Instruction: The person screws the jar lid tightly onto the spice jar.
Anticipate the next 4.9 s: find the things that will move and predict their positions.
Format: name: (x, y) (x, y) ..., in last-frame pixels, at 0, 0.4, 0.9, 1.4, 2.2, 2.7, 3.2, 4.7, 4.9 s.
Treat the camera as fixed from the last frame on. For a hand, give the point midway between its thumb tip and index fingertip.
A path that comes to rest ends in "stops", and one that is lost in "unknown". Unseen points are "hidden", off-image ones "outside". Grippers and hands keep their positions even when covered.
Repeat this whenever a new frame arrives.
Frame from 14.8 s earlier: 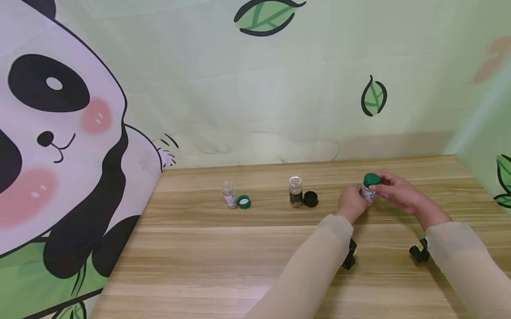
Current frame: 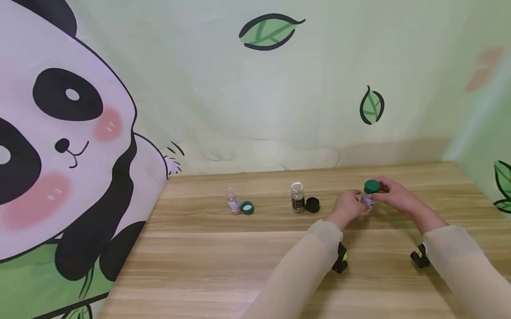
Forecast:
left hand: (353, 196) (350, 194) (349, 194) (346, 198) (342, 206) (330, 208) (313, 208) (286, 192) (288, 190)
right hand: (356, 186) (358, 187) (365, 179) (364, 183) (363, 192) (355, 199) (341, 202) (311, 195) (310, 195)

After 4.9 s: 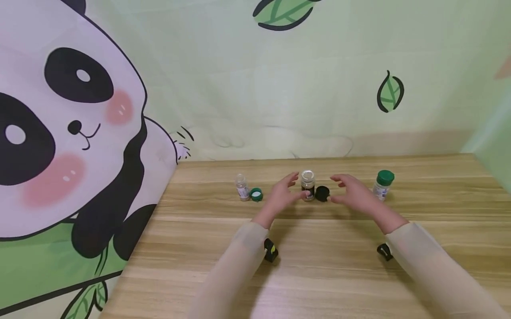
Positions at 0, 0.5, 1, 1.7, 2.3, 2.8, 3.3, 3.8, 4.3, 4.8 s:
black jar lid: (322, 193) (322, 193) (322, 193) (322, 192) (324, 191) (328, 184) (329, 179) (323, 178) (323, 176) (321, 174)
left hand: (298, 180) (301, 180) (304, 181) (306, 185) stops
right hand: (320, 185) (317, 187) (315, 190) (314, 192) (315, 190) (318, 183) (318, 179) (313, 178) (312, 177) (309, 175)

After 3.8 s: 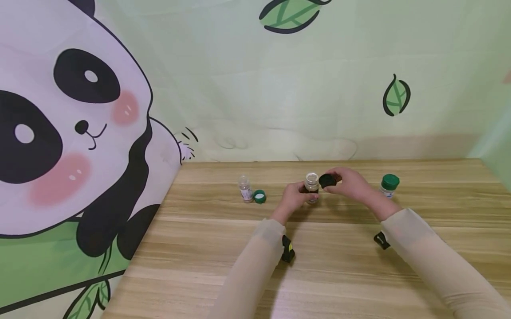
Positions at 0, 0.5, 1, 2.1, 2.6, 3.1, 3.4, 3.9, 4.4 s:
black jar lid: (327, 181) (327, 179) (325, 177) (313, 174) stops
right hand: (316, 181) (316, 180) (313, 177) (303, 178) stops

